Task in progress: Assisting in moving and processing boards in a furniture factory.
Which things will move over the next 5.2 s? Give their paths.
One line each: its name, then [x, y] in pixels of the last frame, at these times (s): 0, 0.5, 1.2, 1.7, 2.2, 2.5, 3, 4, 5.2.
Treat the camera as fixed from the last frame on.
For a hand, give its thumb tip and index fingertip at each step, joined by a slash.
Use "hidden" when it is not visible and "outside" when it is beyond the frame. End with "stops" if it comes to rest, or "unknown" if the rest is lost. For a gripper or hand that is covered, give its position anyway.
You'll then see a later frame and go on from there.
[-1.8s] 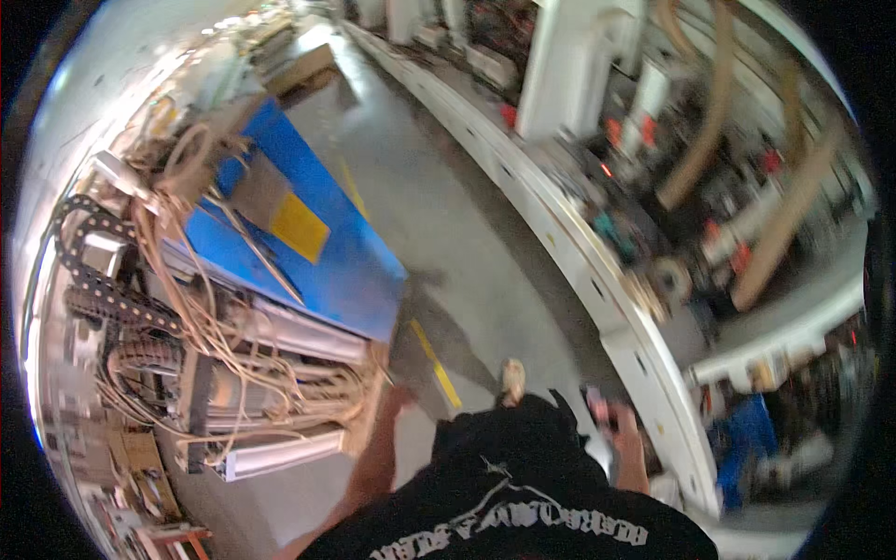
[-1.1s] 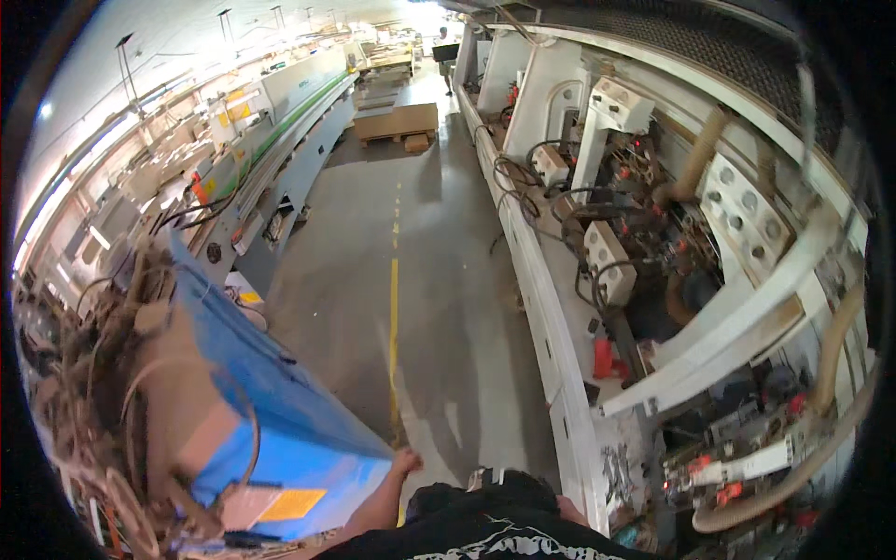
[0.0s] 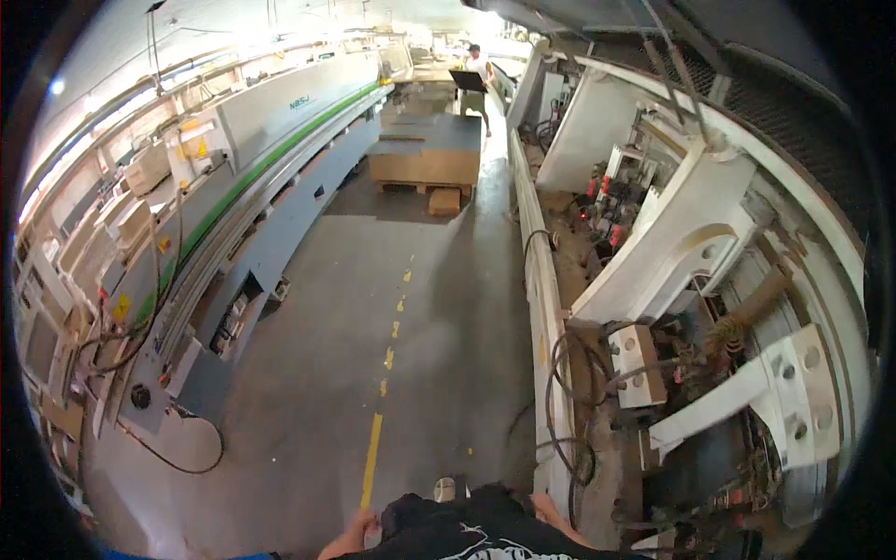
left hand: [378, 509]/[378, 515] [400, 336]/[399, 341] [419, 218]/[420, 222] [446, 204]/[447, 206] [449, 172]/[450, 174] [448, 143]/[449, 143] [465, 142]/[466, 144] [453, 126]/[450, 128] [462, 99]/[462, 100]
right hand: [529, 478]/[527, 483] [509, 355]/[507, 361] [535, 257]/[533, 260] [516, 209]/[517, 211] [513, 171]/[513, 173] [509, 153]/[509, 156] [501, 129]/[500, 132] [474, 122]/[474, 125] [491, 96]/[490, 97]

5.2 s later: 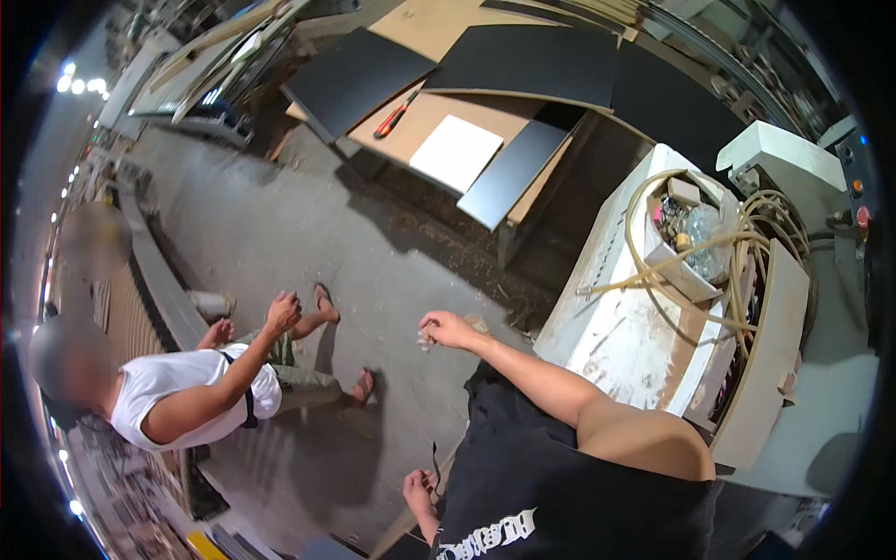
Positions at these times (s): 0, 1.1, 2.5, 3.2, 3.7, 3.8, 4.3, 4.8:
black board with raw chipboard edge: [529, 63] [510, 50] [397, 7] [353, 28] [324, 117] [338, 134] [393, 93] [396, 83]
left hand: [413, 473]/[419, 471] [341, 249]/[345, 253] [343, 10]/[353, 18] [281, 25]/[290, 32] [205, 60]/[241, 46] [214, 59]/[251, 45] [291, 41]/[306, 39] [314, 40]/[321, 43]
right hand: [429, 327]/[424, 327] [546, 97]/[545, 100] [550, 140]/[545, 126] [506, 103]/[495, 97] [512, 437]/[525, 416] [489, 490]/[505, 470] [612, 288]/[606, 281] [642, 211]/[633, 211]

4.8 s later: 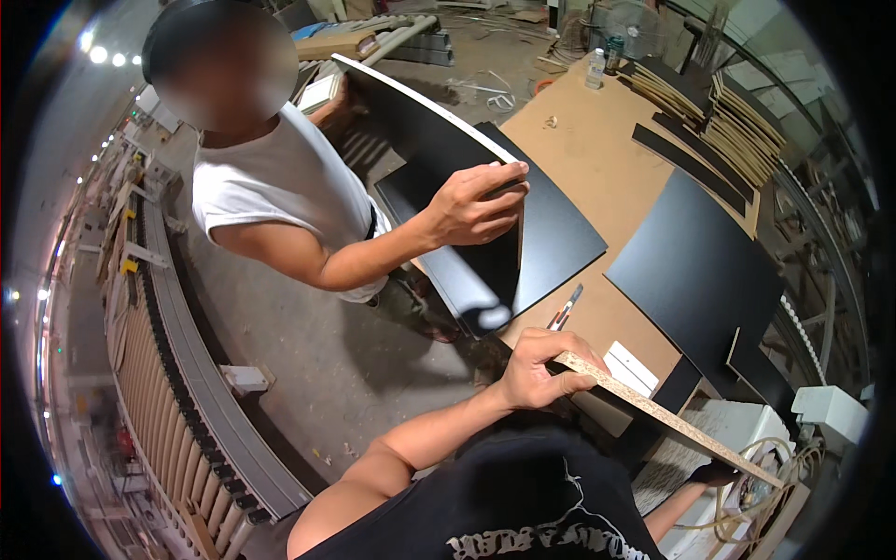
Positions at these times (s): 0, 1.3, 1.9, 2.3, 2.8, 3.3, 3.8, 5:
black board with raw chipboard edge: [651, 427] [667, 423] [661, 421] [648, 402] [642, 426] [635, 439] [610, 443] [639, 428]
black board with white edge: [434, 154] [434, 154] [434, 154] [434, 154] [434, 154] [481, 214] [502, 208] [663, 337]
left hand: [606, 380]/[605, 368] [596, 354]/[599, 349] [597, 356]/[600, 349] [595, 346]/[599, 342] [598, 376]/[593, 350] [596, 389]/[591, 364] [600, 397]/[594, 364] [587, 395]/[565, 352]
right hand: [740, 483]/[734, 482] [817, 471]/[816, 466] [800, 441]/[798, 437] [748, 405]/[752, 393] [532, 170]/[478, 113] [542, 154]/[529, 125] [577, 154]/[574, 138] [756, 410]/[769, 405]

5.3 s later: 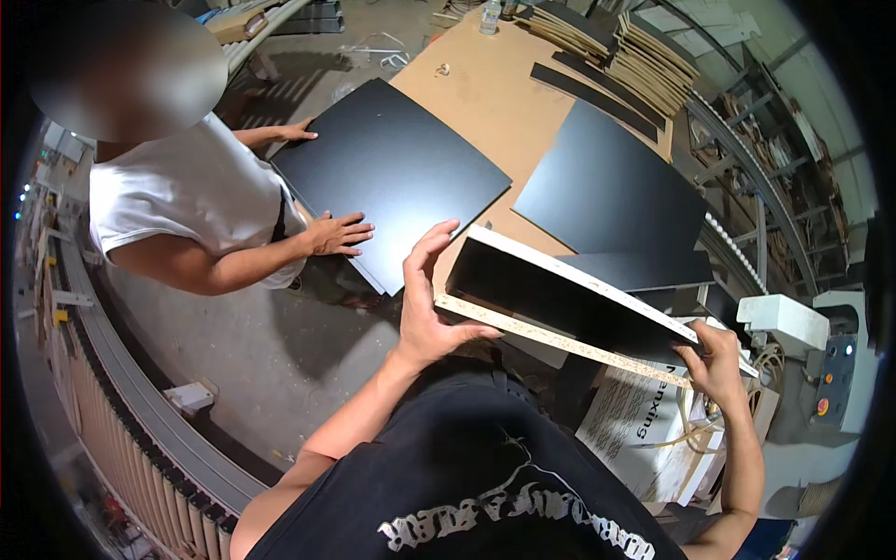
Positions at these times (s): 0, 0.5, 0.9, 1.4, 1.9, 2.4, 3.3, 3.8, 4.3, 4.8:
black board with raw chipboard edge: [560, 347] [562, 334] [567, 333] [613, 343] [615, 337] [618, 370] [605, 374] [643, 374] [625, 375] [592, 368]
black board with white edge: [574, 301] [581, 307] [580, 315] [642, 331] [641, 327] [640, 364] [627, 364] [665, 367] [653, 373] [612, 365]
left hand: [502, 337]/[452, 238] [498, 315]/[459, 242] [425, 251]/[413, 234] [413, 243]/[401, 220] [378, 259]/[349, 209] [395, 276]/[431, 264] [642, 403]/[649, 351] [633, 380]/[625, 356] [631, 386]/[618, 365] [633, 395]/[622, 377]
right hand: [678, 345]/[688, 339] [675, 360]/[682, 357] [783, 345]/[758, 332] [713, 391]/[704, 362] [714, 382]/[710, 360] [702, 415]/[688, 400] [713, 409]/[695, 402] [775, 379]/[767, 377] [720, 309]/[714, 281] [613, 154]/[599, 126]

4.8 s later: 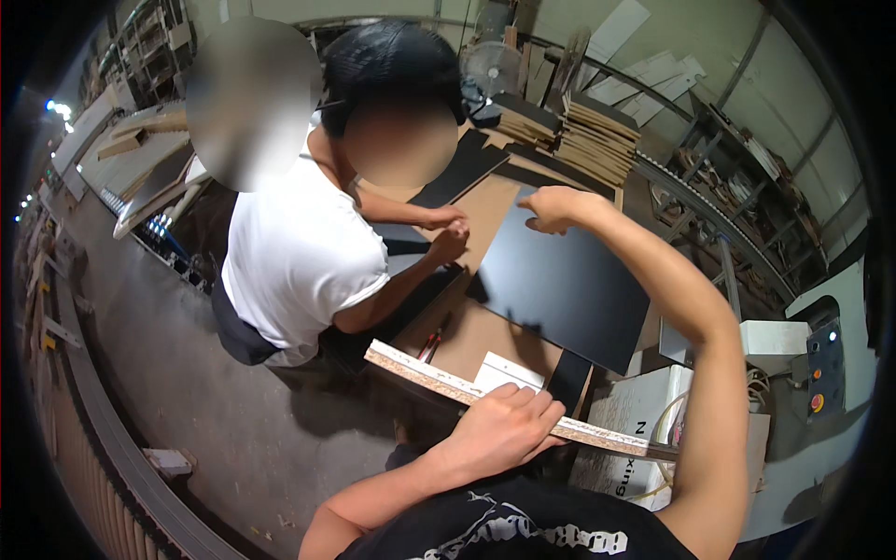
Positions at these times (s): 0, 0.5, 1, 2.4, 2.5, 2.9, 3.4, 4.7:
black board with raw chipboard edge: [511, 417] [510, 415] [529, 426] [519, 429] [519, 435] [537, 450] [524, 445] [501, 380]
black board with white edge: [515, 406] [512, 404] [531, 412] [522, 410] [524, 410] [534, 402] [525, 397] [490, 309]
left hand: [559, 439]/[542, 422] [556, 433]/[540, 418] [550, 438]/[539, 415] [531, 437]/[531, 407] [528, 439]/[529, 408] [529, 444]/[520, 414] [536, 436]/[522, 411] [542, 385]/[521, 347]
right hand: [535, 229]/[523, 206] [593, 438]/[585, 393] [584, 452]/[594, 423] [593, 458]/[594, 428] [591, 462]/[592, 429] [583, 460]/[586, 428] [586, 446]/[586, 428] [617, 414]/[629, 388]

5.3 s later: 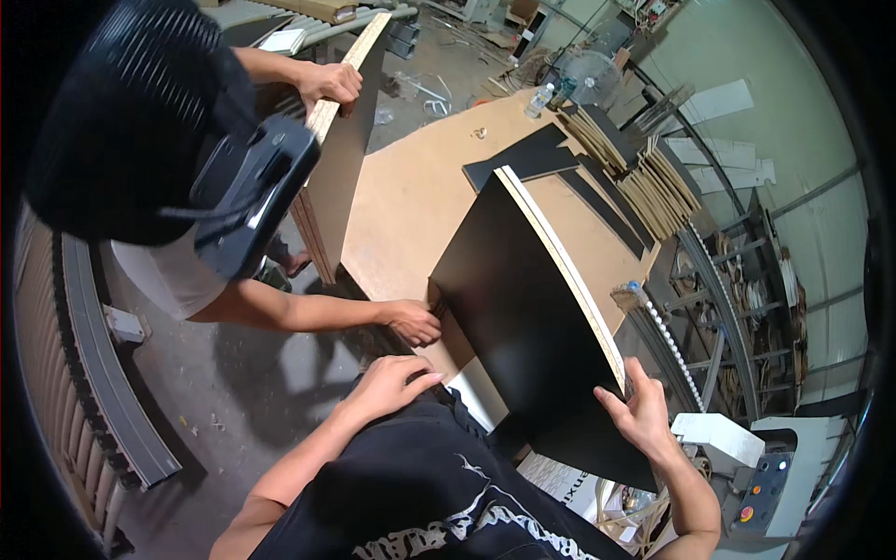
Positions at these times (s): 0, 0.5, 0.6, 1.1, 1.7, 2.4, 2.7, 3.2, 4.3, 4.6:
black board with raw chipboard edge: [532, 329] [547, 326] [547, 325] [526, 300] [518, 290] [530, 333] [526, 331] [531, 312] [535, 297] [527, 299]
black board with white edge: [571, 266] [591, 273] [589, 268] [553, 244] [550, 232] [570, 311] [565, 316] [561, 299] [565, 267] [562, 256]
left hand: [441, 377]/[433, 372] [458, 364]/[444, 362] [461, 370]/[449, 366] [439, 363]/[430, 358] [442, 167]/[439, 166] [446, 113]/[447, 115] [446, 109]/[444, 115] [444, 108]/[446, 111] [475, 123]/[460, 129] [471, 113]/[456, 129]
right hand: [601, 391]/[623, 382] [611, 385]/[628, 371] [609, 381]/[625, 367] [579, 332]/[595, 314] [582, 329]/[603, 314] [569, 318]/[583, 299] [575, 322]/[583, 303] [572, 315]/[586, 291] [579, 328]/[600, 318] [580, 326]/[600, 316]

